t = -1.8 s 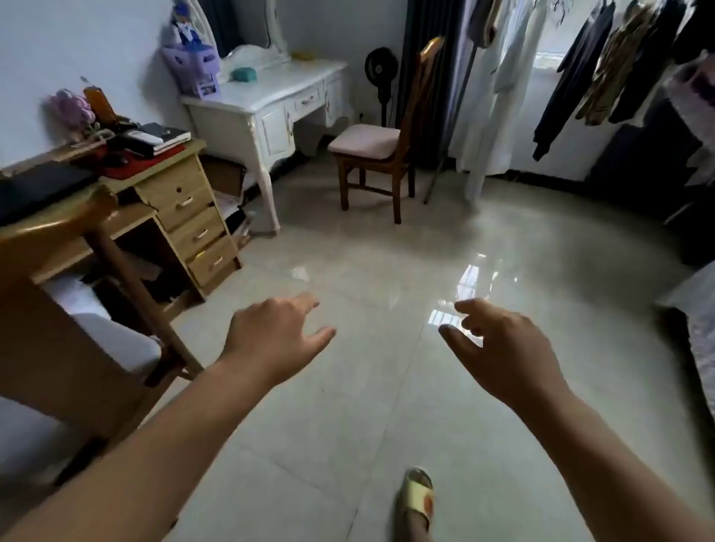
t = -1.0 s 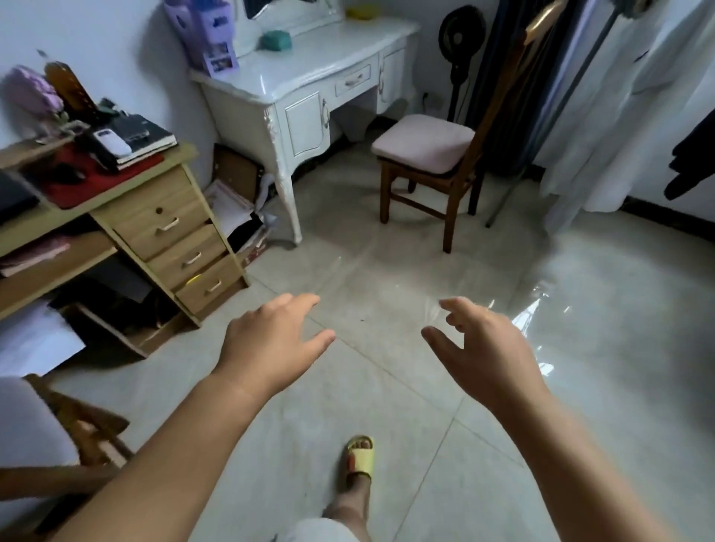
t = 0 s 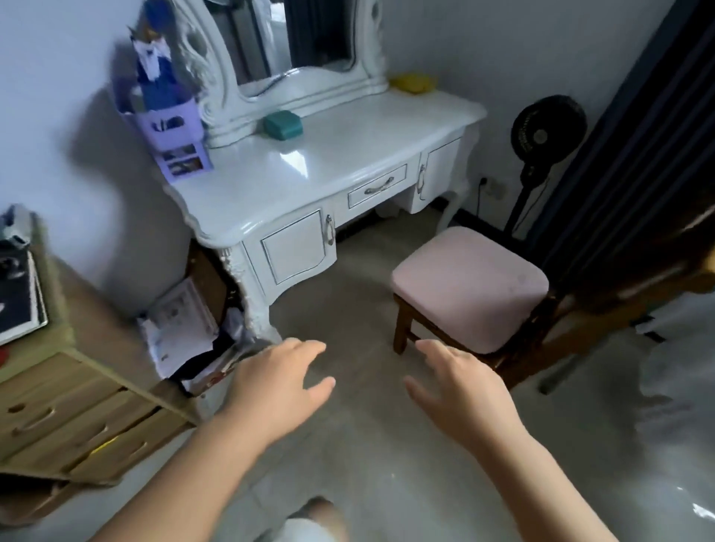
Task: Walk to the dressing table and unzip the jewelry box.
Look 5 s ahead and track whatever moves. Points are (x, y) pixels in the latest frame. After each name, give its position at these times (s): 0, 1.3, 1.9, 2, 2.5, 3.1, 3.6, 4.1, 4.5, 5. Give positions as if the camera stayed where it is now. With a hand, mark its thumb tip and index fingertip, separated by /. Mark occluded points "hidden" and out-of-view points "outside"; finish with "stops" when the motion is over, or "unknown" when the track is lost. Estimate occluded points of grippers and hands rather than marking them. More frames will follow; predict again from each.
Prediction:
teal jewelry box: (283, 124) (283, 124) (283, 124) (283, 124) (283, 124) (283, 124) (285, 123) (346, 123) (357, 127) (360, 134)
left hand: (340, 367)/(333, 329) (320, 125)/(311, 126) (351, 132)/(343, 138) (351, 136)/(344, 142) (352, 141)/(344, 143) (331, 133)/(321, 129) (304, 122)/(281, 116) (364, 125)/(337, 111) (335, 120)/(339, 113) (334, 135)/(346, 128)
right hand: (401, 369)/(413, 334) (335, 118)/(330, 116) (368, 127)/(363, 131) (369, 129)/(364, 132) (372, 135)/(374, 139) (356, 126)/(360, 129) (355, 121)/(356, 126) (362, 134)/(350, 103) (367, 135)/(351, 105) (374, 136)/(354, 106)

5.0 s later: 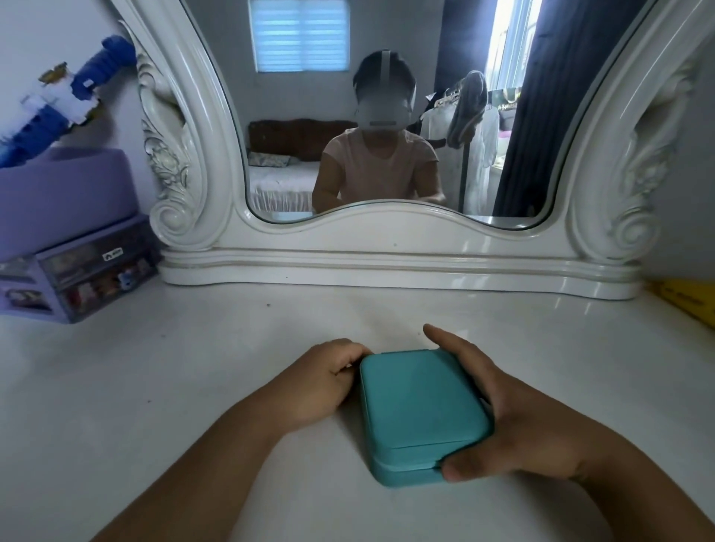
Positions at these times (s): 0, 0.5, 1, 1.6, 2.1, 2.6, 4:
teal jewelry box: (422, 413) (419, 412) (420, 411) (444, 360) (422, 378) (385, 326) (385, 328)
left hand: (350, 370)/(388, 371) (342, 373)/(365, 374) (354, 370)/(382, 355) (378, 369)/(379, 365) (406, 431)/(414, 335) (407, 381)/(361, 288) (420, 383)/(360, 286)
right hand: (447, 482)/(423, 326) (445, 492)/(418, 330) (453, 492)/(423, 327) (431, 399)/(468, 298) (422, 432)/(441, 308) (408, 385)/(436, 373) (404, 365)/(421, 361)

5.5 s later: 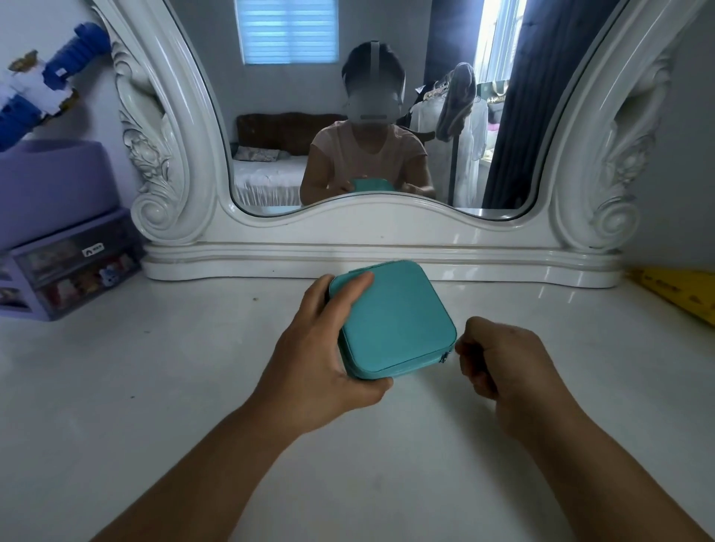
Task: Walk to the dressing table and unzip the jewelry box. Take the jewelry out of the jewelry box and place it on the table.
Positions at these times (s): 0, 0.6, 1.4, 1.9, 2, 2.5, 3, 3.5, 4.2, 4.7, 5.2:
teal jewelry box: (393, 320) (373, 308) (405, 392) (387, 385) (384, 378) (340, 391) (335, 389) (339, 392) (339, 381) (333, 381) (333, 381)
black cord necklace with white pendant: hidden hidden hidden (378, 333) (378, 333) (378, 333) (378, 333) (304, 325) (274, 312) (258, 246) (314, 272)
left hand: (392, 391)/(375, 276) (386, 371)/(342, 266) (374, 456)/(402, 337) (346, 317)/(369, 336) (337, 298)/(342, 344) (298, 280)/(283, 341) (297, 273)/(307, 321) (318, 289)/(330, 307) (294, 282)/(316, 286) (324, 304)/(313, 246) (301, 264)/(317, 250)
right hand: (463, 340)/(452, 356) (415, 339)/(431, 356) (455, 338)/(449, 325) (410, 447)/(402, 301) (405, 447)/(403, 293) (355, 470)/(360, 320) (369, 344)/(363, 324) (322, 297)/(335, 312) (319, 284)/(311, 287) (352, 224)/(343, 223) (364, 273)/(362, 289)

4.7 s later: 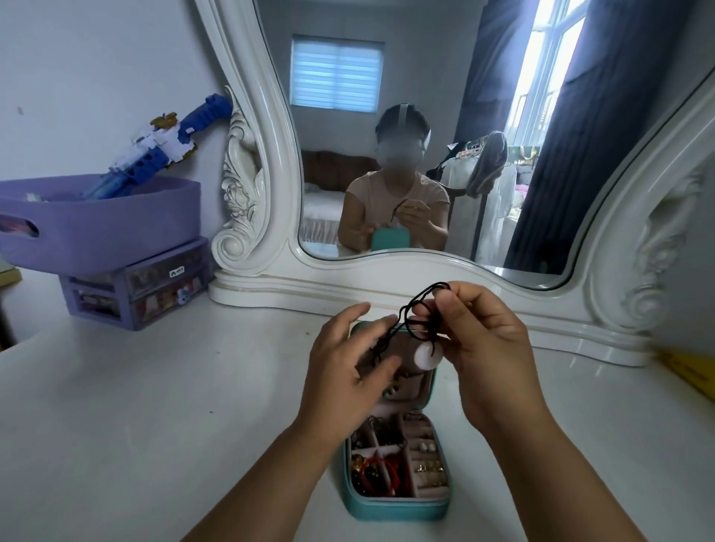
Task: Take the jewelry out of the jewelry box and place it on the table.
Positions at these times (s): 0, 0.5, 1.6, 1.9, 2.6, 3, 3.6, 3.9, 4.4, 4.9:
black cord necklace with white pendant: (420, 326) (428, 348) (492, 450) (479, 418) stops
pale beaded necklace with colored beads: (384, 378) (384, 378) (384, 378) (384, 378) (384, 378) (394, 377) (426, 358) (500, 398) (599, 425) (599, 502)
left hand: (398, 355)/(392, 304) (384, 319)/(396, 307) (483, 381)/(482, 383) (474, 399)/(507, 380) (367, 423)/(386, 363) (379, 394)/(389, 379) (415, 333)/(436, 329) (501, 361)/(514, 358) (613, 395)/(597, 402) (578, 466)/(568, 460)
right hand: (437, 295)/(434, 295) (436, 333)/(435, 348) (525, 436)/(513, 409) (545, 427)/(532, 407) (485, 454)/(482, 448) (455, 495)/(424, 466) (449, 497)/(421, 470) (495, 460)/(495, 461) (605, 390)/(600, 406) (581, 437)/(578, 444)

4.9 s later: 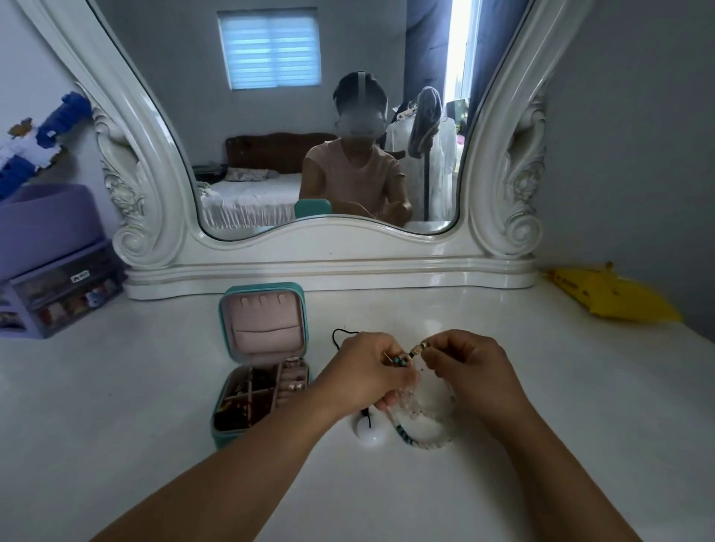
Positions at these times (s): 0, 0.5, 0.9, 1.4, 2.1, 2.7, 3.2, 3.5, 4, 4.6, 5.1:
small silver earring: (289, 385) (289, 385) (289, 385) (282, 385) (272, 385) hidden hidden hidden (474, 396) stops
small silver earring: (296, 384) (296, 384) (296, 384) (291, 385) (284, 386) (369, 391) (439, 395) (482, 397) stops
left hand: (419, 373)/(410, 370) (388, 355)/(390, 344) (261, 365)/(263, 359) (285, 383)/(293, 370) (278, 379)/(281, 375) (408, 374)/(412, 372) (488, 380)/(485, 374) (474, 381)/(475, 371) (317, 366)/(317, 359) (261, 382)/(265, 378) (274, 391)/(280, 387)
right hand: (427, 351)/(422, 357) (437, 359)/(433, 351) (332, 379)/(331, 373) (294, 382)/(288, 380) (286, 377)/(295, 378) (435, 371)/(436, 372) (496, 395)/(497, 392) (485, 385)/(488, 375) (340, 382)/(343, 378) (283, 400)/(289, 394) (289, 402)/(293, 404)

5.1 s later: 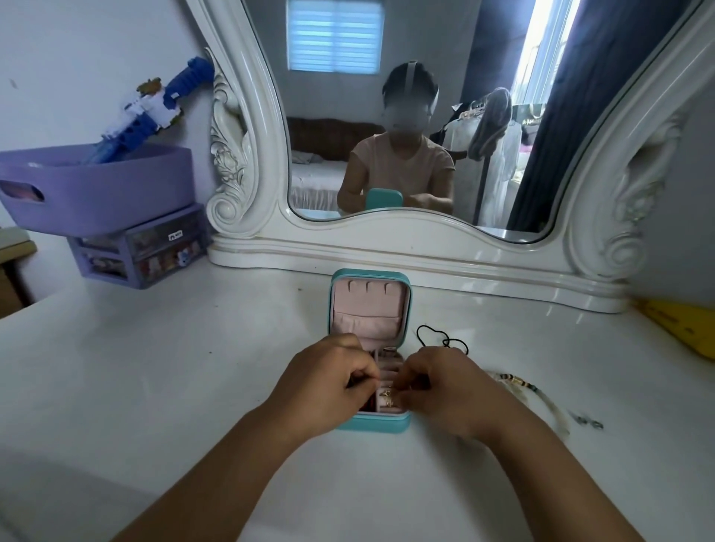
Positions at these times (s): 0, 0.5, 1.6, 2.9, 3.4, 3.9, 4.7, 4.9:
small gold jewelry pieces: (390, 396) (400, 363) (514, 346) (515, 355) stops
brown cord necklace with gold pendant: hidden hidden hidden (365, 364) (369, 347) (441, 326) (437, 404) (436, 399)
left hand: (381, 379)/(385, 376) (396, 375)/(404, 361) (421, 377)/(417, 374) (358, 362)/(363, 355) (378, 318)/(374, 336) (439, 277)/(444, 289) (455, 362)/(444, 370) (436, 361)/(445, 360)
right hand: (394, 392)/(398, 394) (405, 350)/(400, 361) (524, 329)/(519, 333) (396, 370)/(386, 366) (387, 356)/(389, 340) (447, 341)/(446, 341) (538, 366)/(533, 367) (541, 368)/(536, 369)

